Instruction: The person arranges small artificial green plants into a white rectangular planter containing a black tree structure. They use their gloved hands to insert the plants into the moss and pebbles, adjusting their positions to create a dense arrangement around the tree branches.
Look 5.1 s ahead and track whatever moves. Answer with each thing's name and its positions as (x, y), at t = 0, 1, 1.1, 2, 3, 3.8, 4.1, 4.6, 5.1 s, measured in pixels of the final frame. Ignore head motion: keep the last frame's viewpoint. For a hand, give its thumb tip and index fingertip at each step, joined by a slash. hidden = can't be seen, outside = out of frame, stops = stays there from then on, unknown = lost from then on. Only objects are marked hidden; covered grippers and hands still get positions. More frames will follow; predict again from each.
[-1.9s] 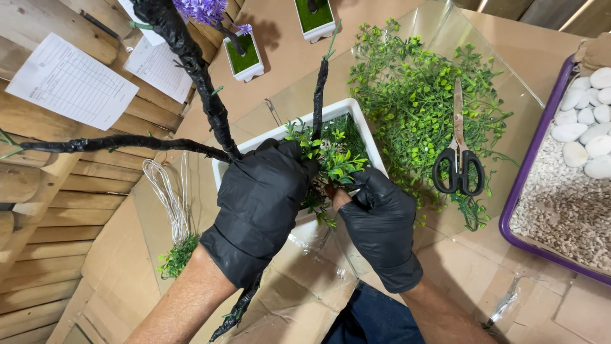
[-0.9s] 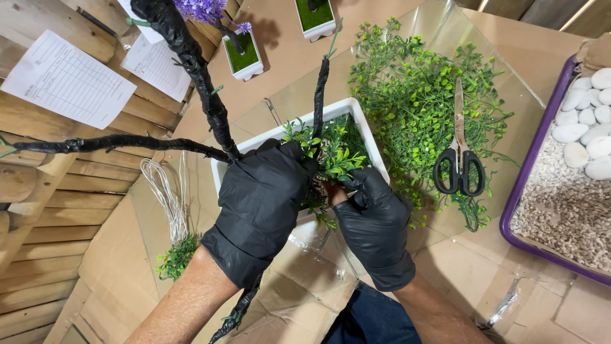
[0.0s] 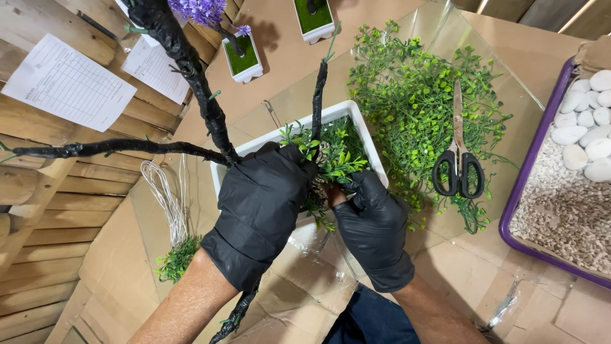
bright green leafy sprig: hidden hidden hidden hidden hidden hidden hidden (211, 276) (224, 266)
left hand: (322, 156)/(299, 166) (281, 215)/(295, 191) (279, 219)/(292, 195) (280, 221)/(279, 206) (274, 218)/(274, 201) (197, 279)/(188, 259) (212, 312)/(201, 291) (209, 297)/(202, 288) (223, 272)/(219, 267)
right hand: (334, 182)/(346, 176) (334, 198)/(355, 181) (333, 197)/(355, 183) (336, 198)/(353, 192) (336, 194)/(349, 192) (336, 193)/(357, 201) (371, 197)/(371, 217) (368, 206)/(351, 200) (354, 188)/(354, 181)

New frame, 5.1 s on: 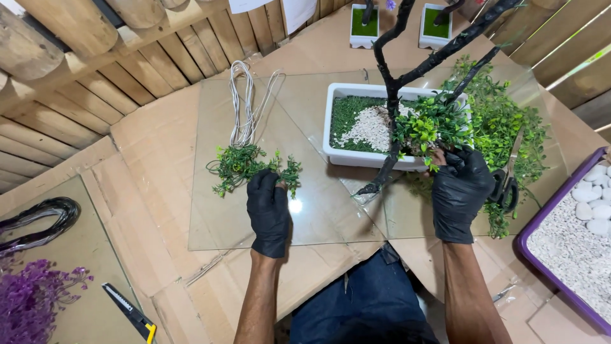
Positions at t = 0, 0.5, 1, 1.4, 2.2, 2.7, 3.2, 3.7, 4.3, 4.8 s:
bright green leafy sprig: (288, 176) (304, 192) (314, 193) (313, 192) (309, 193) (361, 218) (476, 196) (442, 217) (433, 233) (428, 225)
dark green leafy sprig: (285, 178) (300, 198) (307, 200) (300, 201) (289, 195) (291, 182) (300, 181) stops
left hand: (281, 182)/(279, 176) (296, 203)/(288, 198) (298, 203)/(296, 201) (302, 198)/(307, 200) (281, 197)/(285, 201) (277, 187)/(268, 183) (278, 195)/(257, 178) (420, 242)/(415, 222) (418, 232)/(419, 226) (404, 230)/(399, 225)
right hand: (446, 154)/(451, 147) (402, 190)/(413, 180) (331, 199)/(329, 180) (333, 195)/(331, 186) (325, 207)/(321, 206) (368, 225)/(369, 212) (445, 212)/(441, 201) (418, 225)/(419, 217) (414, 245)/(419, 236) (418, 240)/(422, 242)

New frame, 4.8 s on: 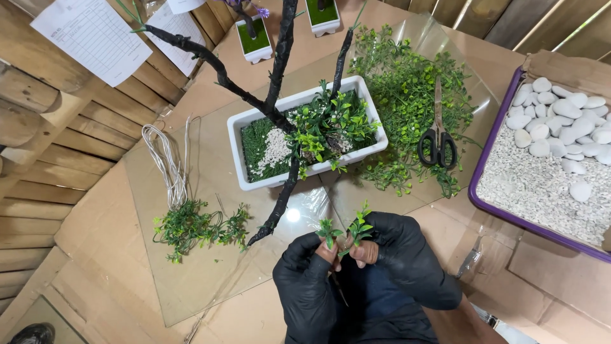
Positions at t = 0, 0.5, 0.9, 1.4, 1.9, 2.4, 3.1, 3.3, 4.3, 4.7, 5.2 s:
bright green leafy sprig: (351, 230) (347, 221) (348, 216) (342, 214) (350, 217) (390, 156) (347, 114) (349, 114) (336, 111) stops
left hand: (331, 244)/(328, 238) (328, 239)/(326, 225) (335, 245)/(337, 237) (334, 242)/(339, 243) (333, 238)/(340, 240) (220, 289)/(228, 271) (322, 135)/(323, 134) (314, 130)/(313, 133) (316, 119)/(313, 132) (324, 122)/(324, 118) (323, 128)/(324, 124)
right hand: (349, 248)/(354, 247) (348, 240)/(351, 255) (345, 236)/(353, 253) (353, 227)/(352, 236) (355, 234)/(352, 233) (383, 176)/(391, 182) (354, 140)/(357, 132) (354, 140)/(359, 132) (341, 132)/(342, 125) (330, 130)/(340, 118) (334, 134)/(342, 127)

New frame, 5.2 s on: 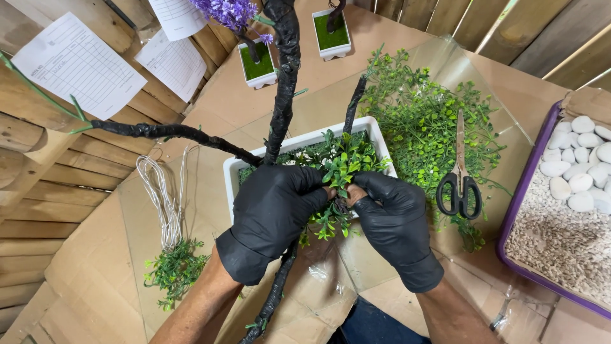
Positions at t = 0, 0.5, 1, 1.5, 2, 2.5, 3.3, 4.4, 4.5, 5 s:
bright green leafy sprig: (345, 168) (342, 162) (340, 166) (342, 169) (341, 172) (341, 166) (342, 166) (332, 182) stops
left hand: (330, 190)/(331, 183) (334, 184)/(331, 177) (331, 186)/(327, 180) (327, 188)/(322, 182) (323, 187)/(321, 182) (330, 178)/(319, 180) (333, 180)/(321, 176) (257, 287)/(259, 273) (264, 286)/(268, 275) (275, 293)/(278, 278)
right hand: (342, 189)/(352, 180) (335, 189)/(347, 177) (333, 190)/(347, 180) (340, 190)/(352, 180) (341, 185)/(352, 174) (348, 187)/(352, 170) (334, 191)/(344, 179) (350, 246)/(367, 267) (347, 246)/(361, 266) (337, 250)/(354, 272)

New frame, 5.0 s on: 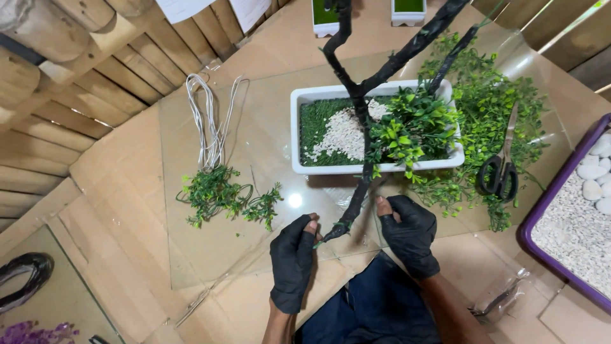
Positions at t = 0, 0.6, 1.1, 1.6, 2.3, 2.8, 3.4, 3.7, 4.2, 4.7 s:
small bunch of wired green sprigs: (213, 194) (213, 194) (213, 194) (213, 194) (213, 194) (213, 194) (263, 186) (280, 185) stops
dark green leafy sprig: (263, 205) (263, 205) (263, 205) (263, 205) (263, 205) (263, 205) (305, 221) (320, 226) stops
left hand: (312, 226)/(315, 215) (312, 231)/(297, 213) (312, 235)/(308, 219) (314, 233)/(309, 220) (317, 234)/(315, 223) (248, 224)/(216, 211) (288, 207)/(265, 193) (304, 206)/(284, 187) (330, 231)/(307, 196) (326, 226)/(309, 199)

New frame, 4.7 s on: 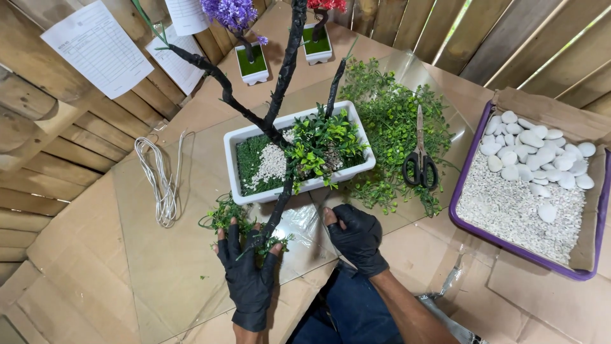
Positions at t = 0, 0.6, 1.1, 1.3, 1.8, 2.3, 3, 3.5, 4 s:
small bunch of wired green sprigs: (229, 218) (228, 219) (226, 220) (226, 219) (226, 221) (227, 222) (214, 229) stops
left hand: (279, 248)/(259, 226) (269, 249)/(248, 231) (268, 252)/(246, 233) (265, 255)/(243, 234) (261, 256)/(247, 237) (255, 257)/(240, 240) (230, 192)/(207, 177) (250, 176)/(232, 160) (257, 194)/(238, 176)
right hand: (327, 211)/(337, 229) (325, 212)/(333, 226) (324, 213)/(330, 225) (324, 213)/(332, 227) (323, 213)/(331, 228) (323, 214)/(329, 225) (369, 187)/(379, 172) (365, 152)/(368, 135) (372, 137)/(365, 119)

